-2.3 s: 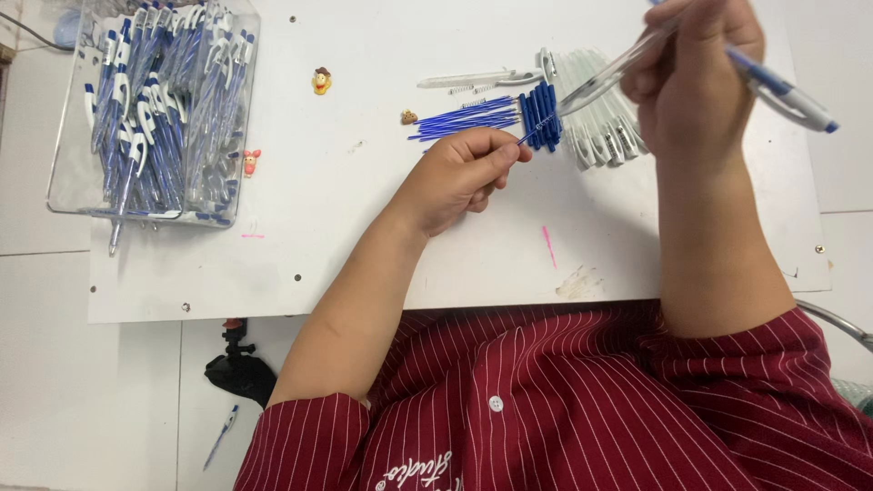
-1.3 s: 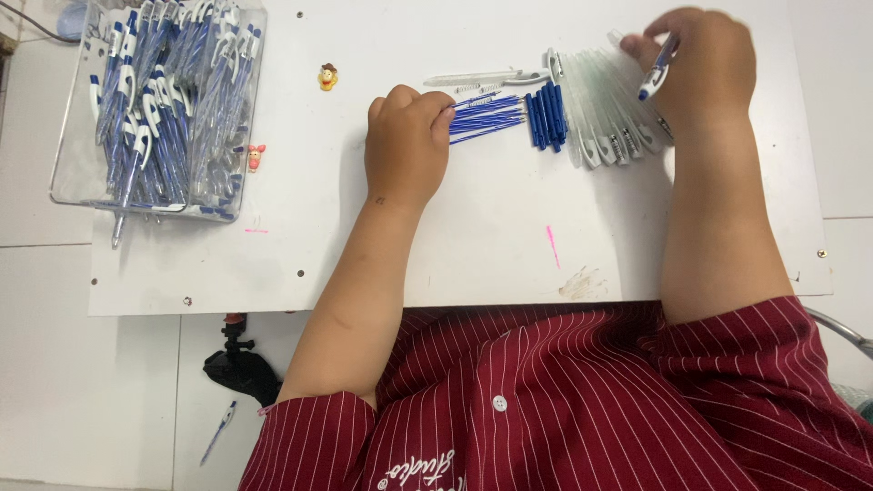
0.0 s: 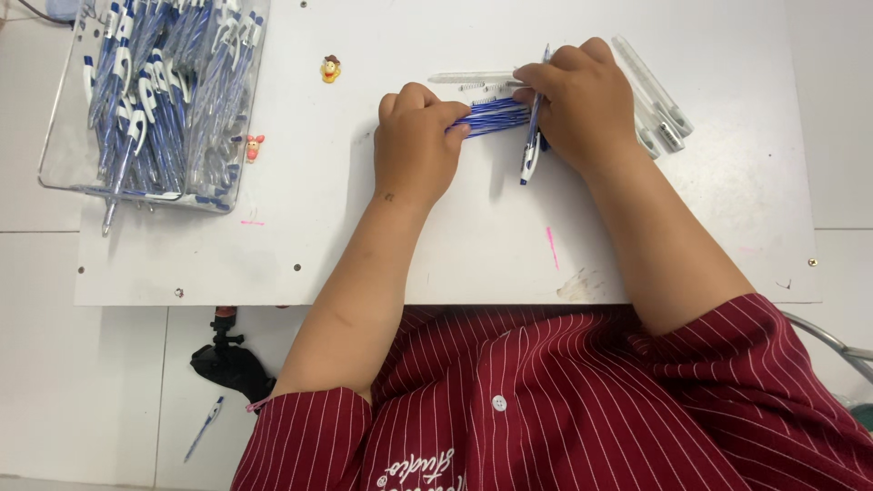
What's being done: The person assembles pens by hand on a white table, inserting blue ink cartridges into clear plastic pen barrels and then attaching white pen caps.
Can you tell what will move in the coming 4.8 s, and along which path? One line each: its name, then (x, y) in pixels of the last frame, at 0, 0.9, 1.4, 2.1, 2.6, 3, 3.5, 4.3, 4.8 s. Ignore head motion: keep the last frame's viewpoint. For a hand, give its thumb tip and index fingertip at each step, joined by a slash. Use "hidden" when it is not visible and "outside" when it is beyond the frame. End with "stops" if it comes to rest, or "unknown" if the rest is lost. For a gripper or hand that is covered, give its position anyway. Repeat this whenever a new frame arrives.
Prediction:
blue and white retractable pen: (536, 117) (620, 86) (600, 96) (619, 92) (621, 111) (646, 120) (615, 126) (658, 93) (645, 96)
clear-barrel pen with white clip: hidden hidden hidden (54, 18) (521, 27) (523, 80) (523, 85) (527, 119) (511, 154)
blue pen plunger: hidden hidden hidden hidden hidden (543, 13) (545, 13) (570, 42) (559, 89)
left hand: (459, 127)/(468, 114) (119, 40)/(94, 37) (121, 92)/(113, 95) (32, 40)/(37, 60) (505, 65)/(520, 91) (512, 93)/(532, 109) (517, 94)/(543, 86) (525, 125)/(552, 78) (531, 130)/(562, 96)
right hand: (523, 85)/(519, 75) (612, 43)/(612, 35) (593, 62)/(590, 57) (612, 53)/(611, 46) (582, 59)/(559, 55) (569, 84)/(561, 61) (542, 94)/(535, 83) (608, 38)/(575, 35) (578, 61)/(562, 75)

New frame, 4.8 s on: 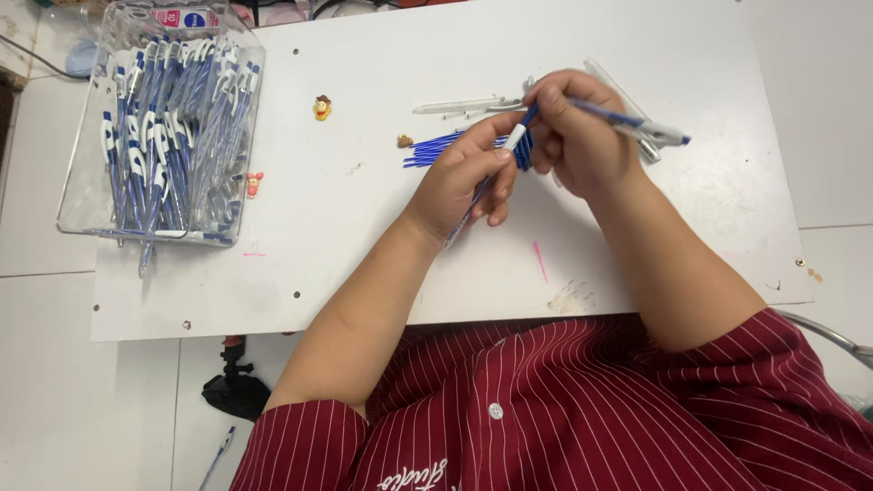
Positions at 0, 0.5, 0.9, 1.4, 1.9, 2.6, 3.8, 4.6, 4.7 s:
blue and white retractable pen: (610, 116) (597, 134) (582, 145) (600, 158) (635, 89) (560, 156) (703, 84) (597, 112) (591, 116)
clear-barrel pen with white clip: (490, 177) (474, 163) (477, 166) (472, 161) (475, 171) (494, 113) (646, 37) (595, 76) (597, 79)
blue pen plunger: (529, 115) (503, 81) (506, 81) (498, 77) (577, 99) hidden hidden hidden hidden
blue ink cartridge: hidden hidden hidden hidden hidden hidden (443, 118) (463, 138) (461, 136)
left hand: (506, 154)/(533, 120) (482, 126)/(507, 92) (488, 130)/(507, 92) (483, 126)/(504, 82) (489, 129)/(515, 107) (435, 94)/(438, 98) (419, 126)/(437, 115) (452, 149)/(458, 137) (452, 148)/(454, 133)
right hand: (544, 88)/(531, 102) (524, 115)/(500, 97) (513, 123)/(496, 107) (554, 101)/(507, 98) (575, 61)/(578, 64) (497, 150)/(498, 98) outside/(679, 37) (579, 102)/(599, 94) (574, 111)/(593, 99)

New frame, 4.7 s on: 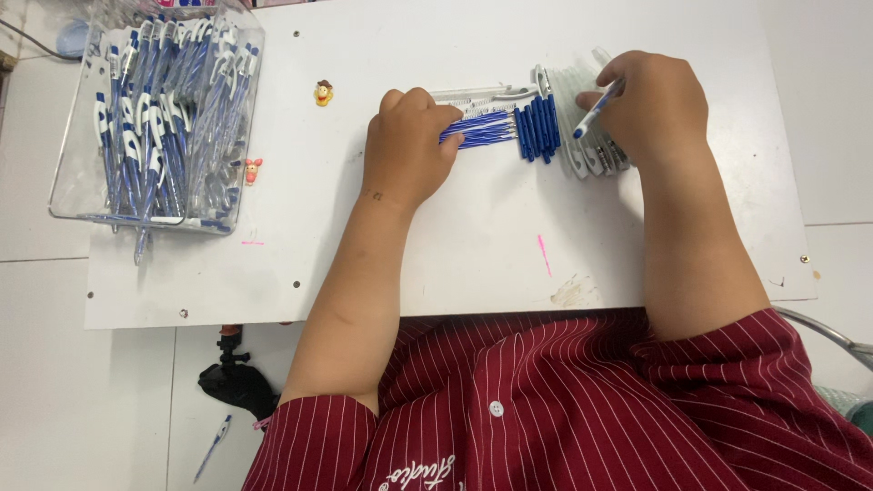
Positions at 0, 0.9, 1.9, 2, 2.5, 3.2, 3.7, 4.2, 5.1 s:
blue and white retractable pen: (599, 106) (603, 93) (624, 132) (619, 135) (597, 147) (613, 131) (638, 104) (629, 124) (644, 139)
clear-barrel pen with white clip: hidden hidden (480, 99) (485, 109) (495, 120) (501, 127) (503, 169) (478, 160) (479, 158)
blue pen plunger: hidden hidden (489, 30) (498, 38) (512, 43) (519, 43) (555, 100) (524, 69) (514, 66)
left hand: (456, 136)/(459, 121) (175, 110)/(162, 121) (465, 88)/(491, 70) (481, 96)/(500, 68) (491, 128)/(520, 84) (499, 131)/(519, 86) (504, 174)/(552, 109) (479, 158)/(522, 84) (483, 161)/(514, 77)
right hand: (582, 101)/(602, 89) (593, 76)/(603, 82) (570, 81)/(543, 79) (559, 92)/(544, 79) (522, 124)/(521, 115) (548, 102)/(535, 104) (569, 66)/(562, 95) (553, 99)/(531, 81) (605, 63)/(552, 50)

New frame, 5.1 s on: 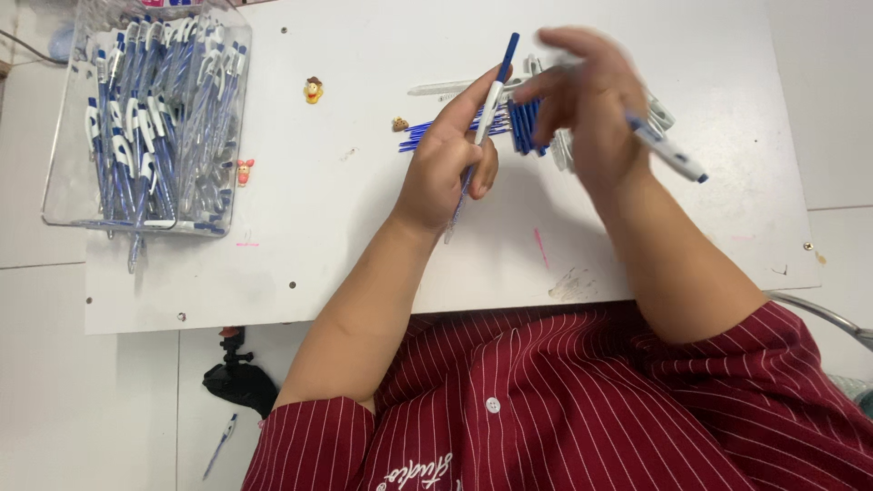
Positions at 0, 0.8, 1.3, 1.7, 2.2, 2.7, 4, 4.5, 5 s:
blue and white retractable pen: (644, 131) (564, 108) (541, 180) (661, 109) (782, 67) (608, 85) (559, 121) (579, 113) (587, 113)
clear-barrel pen with white clip: (473, 153) (490, 158) (472, 126) (564, 72) (651, 28) (601, 56) hidden hidden hidden
blue pen plunger: (507, 56) (548, 78) hidden hidden hidden hidden hidden (557, 112) (557, 112)
blue ink cartridge: hidden hidden hidden (485, 153) (533, 118) (513, 114) hidden hidden hidden
left hand: (478, 156)/(509, 68) (484, 145)/(500, 88) (461, 107)/(443, 81) (495, 109)/(506, 114) (519, 133)/(530, 132) (502, 124)/(509, 122) (413, 108)/(409, 93) (164, 120)/(142, 132) (40, 45)/(43, 67)
right hand: (602, 51)/(547, 39) (535, 83)/(546, 74) (484, 145)/(476, 127) (579, 47)/(567, 57) outside/(707, 7) (569, 67)/(597, 69) (525, 79)/(528, 68) (562, 67)/(559, 57) (555, 63)/(566, 50)

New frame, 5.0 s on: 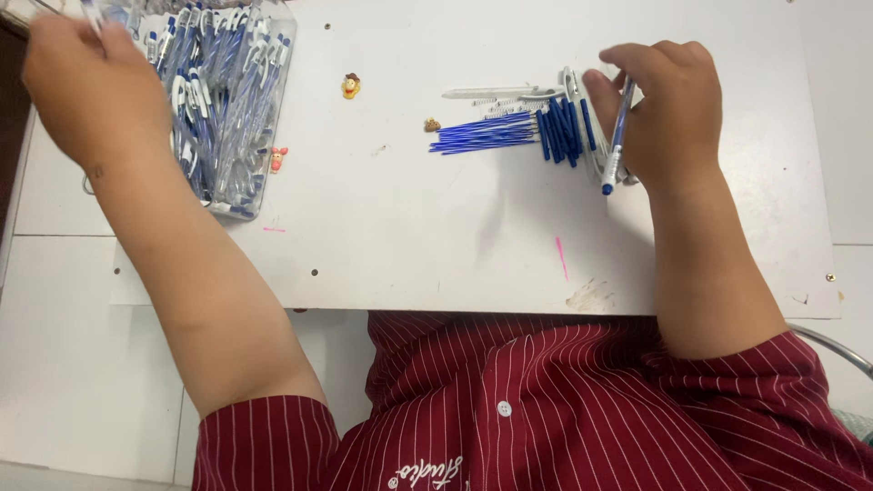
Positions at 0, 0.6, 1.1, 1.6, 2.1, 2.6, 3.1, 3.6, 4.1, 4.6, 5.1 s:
blue and white retractable pen: (619, 125) (646, 155) (616, 155) (622, 152) (672, 123) (713, 97) (641, 139) (654, 136) (727, 79) (598, 121) (635, 148)
clear-barrel pen with white clip: (93, 19) (509, 123) (525, 116) (530, 114) (526, 165) (501, 160) (510, 156) (513, 158) (513, 162) (507, 147) (571, 93)
blue pen plunger: hidden (531, 48) (539, 52) (547, 50) (574, 96) (560, 74) (556, 67) (554, 68) (625, 75) hidden hidden
left hand: (100, 24)/(100, 45) (505, 129)/(541, 83) (530, 127)/(547, 86) (535, 130)/(547, 93) (529, 168)/(557, 105) (512, 159)/(548, 79) (515, 157)/(549, 77) (515, 160)/(543, 76) (516, 161)/(555, 93) (506, 143)/(502, 81) (502, 93)/(508, 111)
right hand: (591, 75)/(603, 63) (566, 112)/(565, 94) (539, 130)/(557, 118) (546, 120)/(559, 116) (582, 80)/(570, 98) (674, 35)/(596, 45) (551, 116)/(556, 109) (568, 94)/(559, 106) (660, 24)/(650, 46) (565, 91)/(584, 67) (582, 84)/(578, 82)

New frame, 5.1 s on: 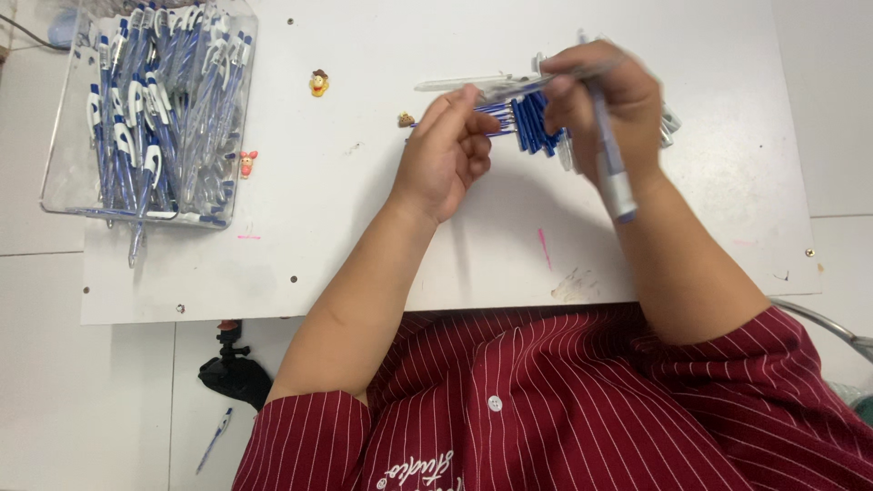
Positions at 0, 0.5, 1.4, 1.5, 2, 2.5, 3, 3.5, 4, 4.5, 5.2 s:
blue and white retractable pen: (606, 136) (741, 80) (717, 69) (700, 59) (614, 83) (634, 83) (616, 91) (628, 86) (590, 159) (600, 141) (658, 104)
clear-barrel pen with white clip: (539, 83) (612, 55) (641, 38) (629, 58) (607, 58) hidden hidden hidden hidden hidden hidden
blue ink cartridge: hidden (522, 123) (438, 104) (438, 99) (449, 110) hidden hidden hidden hidden hidden hidden
clear-barrel pen with white clip: hidden hidden hidden hidden hidden hidden hidden (50, 43) (464, 77) (505, 101) (505, 121)
left hand: (470, 87)/(478, 105) (512, 135)/(517, 133) (397, 100)/(411, 97) (394, 94)/(409, 93) (426, 111)/(436, 103) (360, 97)/(354, 86) (173, 127)/(153, 134) (65, 59)/(65, 82) (460, 102)/(485, 77) (503, 125)/(514, 101) (506, 142)/(515, 120)
right hand: (549, 74)/(545, 71) outside/(662, 8) outside/(678, 27) outside/(662, 46) (587, 71)/(618, 54) (608, 50)/(623, 37) (602, 66)/(617, 46) (608, 37)/(616, 32) (505, 128)/(498, 118) (513, 113)/(519, 100) (576, 59)/(546, 72)

